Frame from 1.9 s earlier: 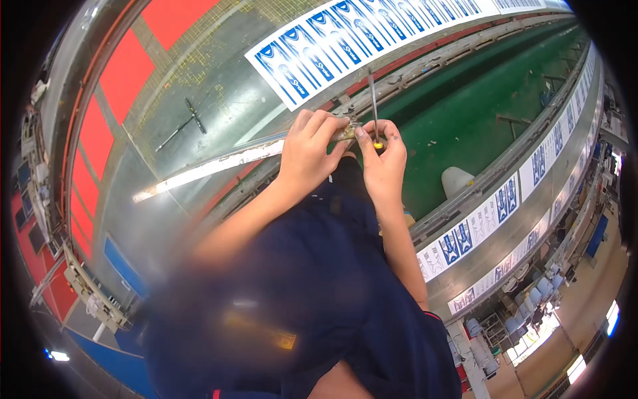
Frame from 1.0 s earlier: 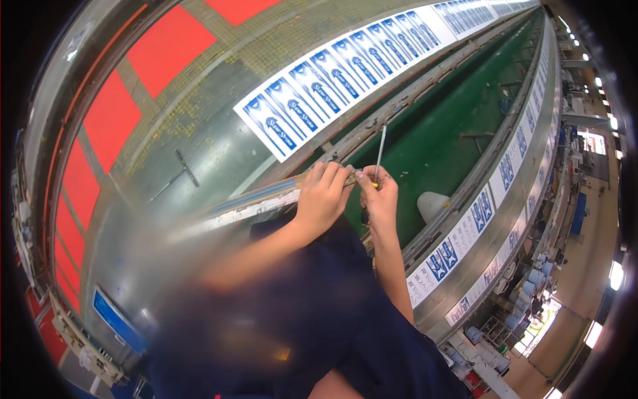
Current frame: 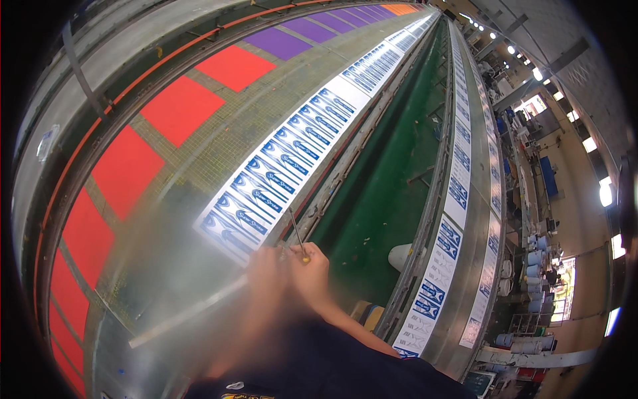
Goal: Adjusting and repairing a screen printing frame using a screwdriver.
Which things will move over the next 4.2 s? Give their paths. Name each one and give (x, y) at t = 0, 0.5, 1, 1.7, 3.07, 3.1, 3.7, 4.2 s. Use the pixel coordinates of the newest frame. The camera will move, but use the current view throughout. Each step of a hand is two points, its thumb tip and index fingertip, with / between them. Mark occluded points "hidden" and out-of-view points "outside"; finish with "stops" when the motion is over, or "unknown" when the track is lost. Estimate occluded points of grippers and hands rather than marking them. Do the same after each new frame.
yellow and black screwdriver: (300, 242) (298, 230) (303, 235) (285, 245) (336, 239) (330, 238) (279, 265) (276, 249)
screen printing frame: (214, 298) (214, 294) (219, 297) (212, 291) (226, 306) (224, 305) (219, 306) (218, 305)
left hand: (281, 264)/(279, 251) (281, 262)/(279, 249) (282, 264)/(278, 251) (261, 261)/(258, 247) (277, 286)/(270, 272) (277, 285)/(270, 272) (283, 281)/(276, 265) (282, 279)/(275, 263)
right hand: (290, 251)/(293, 249) (290, 247)/(293, 251) (290, 250)/(293, 252) (279, 257)/(282, 255) (328, 248)/(327, 248) (322, 247)/(319, 246) (293, 267)/(289, 261) (288, 258)/(286, 254)

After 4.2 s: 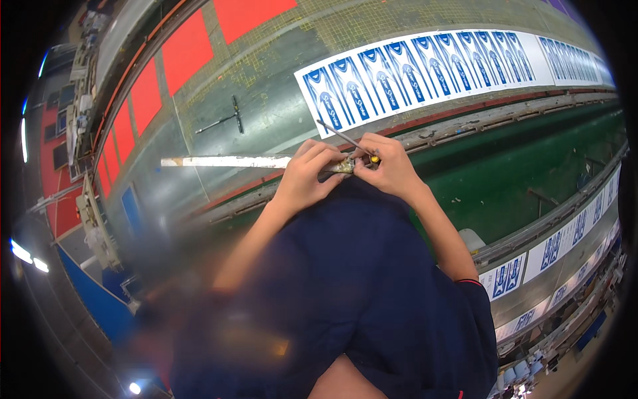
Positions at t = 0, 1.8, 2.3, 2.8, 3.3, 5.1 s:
yellow and black screwdriver: (354, 145) (382, 137) (384, 134) (389, 121) (385, 133) (477, 162)
screen printing frame: (254, 163) (257, 166) (256, 162) (256, 155) (253, 157) (241, 170)
left hand: (338, 178)/(342, 158) (346, 174)/(350, 158) (349, 170)/(352, 155) (354, 147)/(353, 134) (352, 158)/(352, 144) (301, 171)/(303, 154)
right hand: (359, 162)/(360, 157) (369, 144)/(369, 153) (365, 139)/(371, 154) (374, 120)/(377, 134) (371, 135)/(373, 150) (465, 160)/(461, 167)

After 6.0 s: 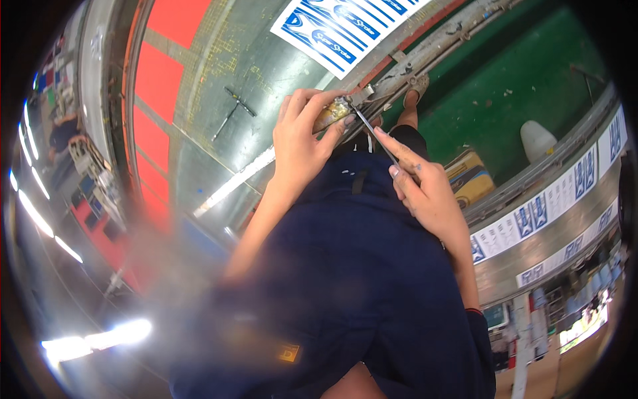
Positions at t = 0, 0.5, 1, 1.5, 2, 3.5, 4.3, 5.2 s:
yellow and black screwdriver: (389, 153) (393, 153) (377, 147) (365, 145) (387, 141) (382, 102) (332, 93) (402, 54)
screen printing frame: (261, 163) (263, 162) (259, 161) (257, 161) (264, 169) (286, 179) (277, 188) (280, 185)
left hand: (345, 123)/(342, 96) (339, 118)/(336, 98) (335, 116)/(333, 93) (333, 105)/(330, 86) (340, 110)/(334, 91) (367, 140)/(357, 113) (349, 132)/(340, 107) (353, 136)/(345, 110)
right hand: (397, 173)/(382, 137) (398, 164)/(374, 123) (376, 161)/(368, 124) (362, 156)/(361, 124) (391, 157)/(369, 119) (387, 120)/(381, 105) (358, 106)/(353, 97) (422, 70)/(425, 64)

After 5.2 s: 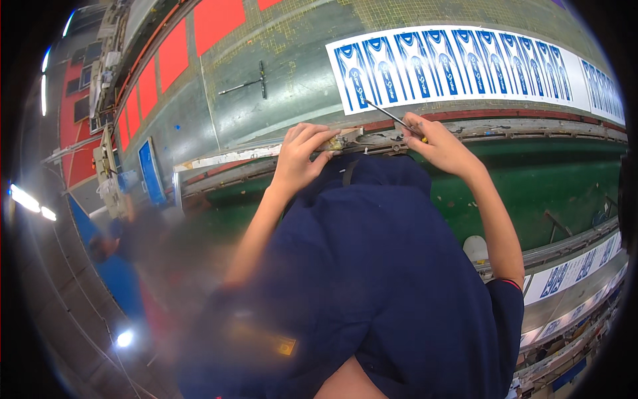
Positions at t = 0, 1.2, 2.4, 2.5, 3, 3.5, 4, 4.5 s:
yellow and black screwdriver: (401, 122) (375, 59) (349, 68) (348, 68) (361, 66) (360, 70) (356, 68) (371, 67)
screen printing frame: (257, 156) (254, 146) (255, 149) (254, 147) (256, 145) (256, 148) (254, 145) (255, 138)
left hand: (330, 156)/(337, 134) (339, 150)/(337, 128) (336, 152)/(337, 135) (335, 150)/(336, 133) (335, 145)/(337, 129) (334, 145)/(337, 131) (331, 143)/(333, 129) (332, 138)/(331, 123)
right hand: (407, 140)/(412, 138) (384, 54)/(358, 65) (356, 69)/(346, 95) (354, 72)/(348, 100) (364, 75)/(359, 102) (363, 77)/(363, 106) (360, 74)/(360, 105) (367, 75)/(368, 100)

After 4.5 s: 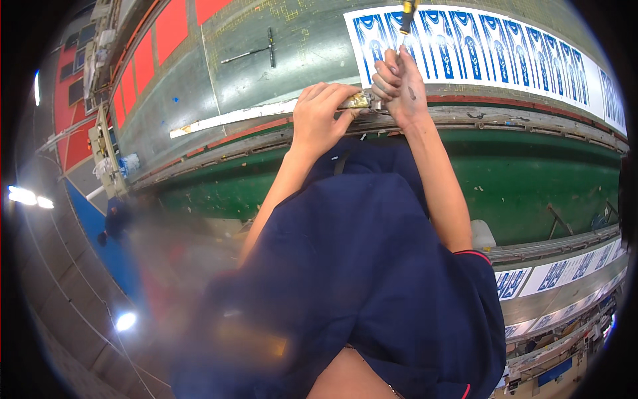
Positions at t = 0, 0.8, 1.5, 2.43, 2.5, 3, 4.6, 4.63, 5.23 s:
yellow and black screwdriver: (403, 40) (382, 72) (380, 73) (386, 74) (387, 74) (377, 68) (363, 79) (362, 79) (368, 67)
right hand: (398, 48)/(398, 75) (374, 97)/(375, 108) (374, 102)/(380, 110) (380, 102)/(384, 111) (380, 103)/(384, 111) (382, 108)/(389, 102) (380, 107)/(382, 99) stops

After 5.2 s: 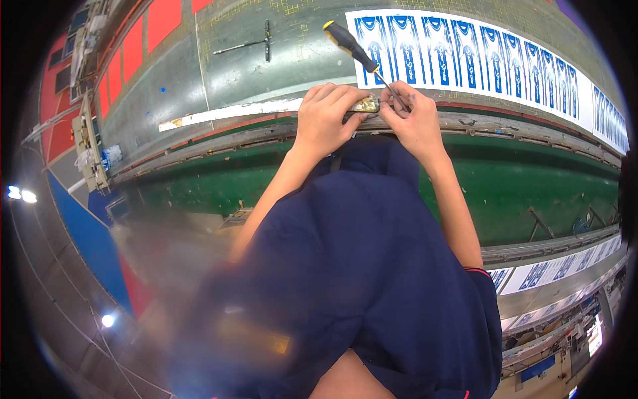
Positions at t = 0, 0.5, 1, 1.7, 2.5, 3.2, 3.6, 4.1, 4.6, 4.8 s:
yellow and black screwdriver: (374, 70) (429, 55) (429, 52) (379, 36) (369, 46) (386, 40) (368, 40) (358, 44) (420, 59) (414, 55)
left hand: (361, 114)/(365, 99) (362, 113)/(364, 99) (360, 115)/(363, 97) (357, 120)/(363, 102) (357, 126)/(362, 110) (352, 115)/(357, 98) (349, 114)/(355, 98) (350, 115)/(354, 99) (352, 110)/(355, 94) (352, 110)/(355, 93)
right hand: (385, 109)/(386, 103) (416, 61)/(402, 69) (412, 65)/(399, 76) (384, 58)/(372, 77) (378, 65)/(373, 85) (380, 71)/(371, 91) (373, 68)/(369, 95) (367, 68)/(367, 94) (396, 79)/(384, 83) (399, 90)/(391, 83)

